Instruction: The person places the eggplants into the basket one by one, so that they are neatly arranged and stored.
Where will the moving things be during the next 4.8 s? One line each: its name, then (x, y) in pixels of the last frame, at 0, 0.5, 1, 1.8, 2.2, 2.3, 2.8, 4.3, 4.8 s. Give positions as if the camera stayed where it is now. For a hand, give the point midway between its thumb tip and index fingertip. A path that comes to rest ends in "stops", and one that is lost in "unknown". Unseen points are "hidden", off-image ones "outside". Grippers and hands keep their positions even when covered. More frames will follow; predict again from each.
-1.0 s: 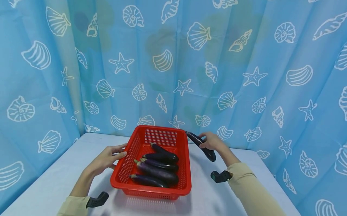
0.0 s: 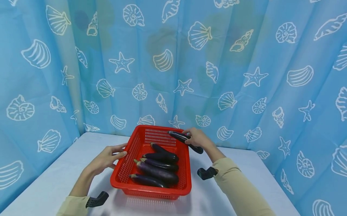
slender dark purple eggplant: (187, 141) (179, 139) (171, 139) (165, 148) (166, 148) (166, 149) (162, 149) stops
right hand: (186, 136) (179, 135) (171, 136) (166, 144) (168, 145) (169, 144) (170, 145) (170, 152) (171, 150)

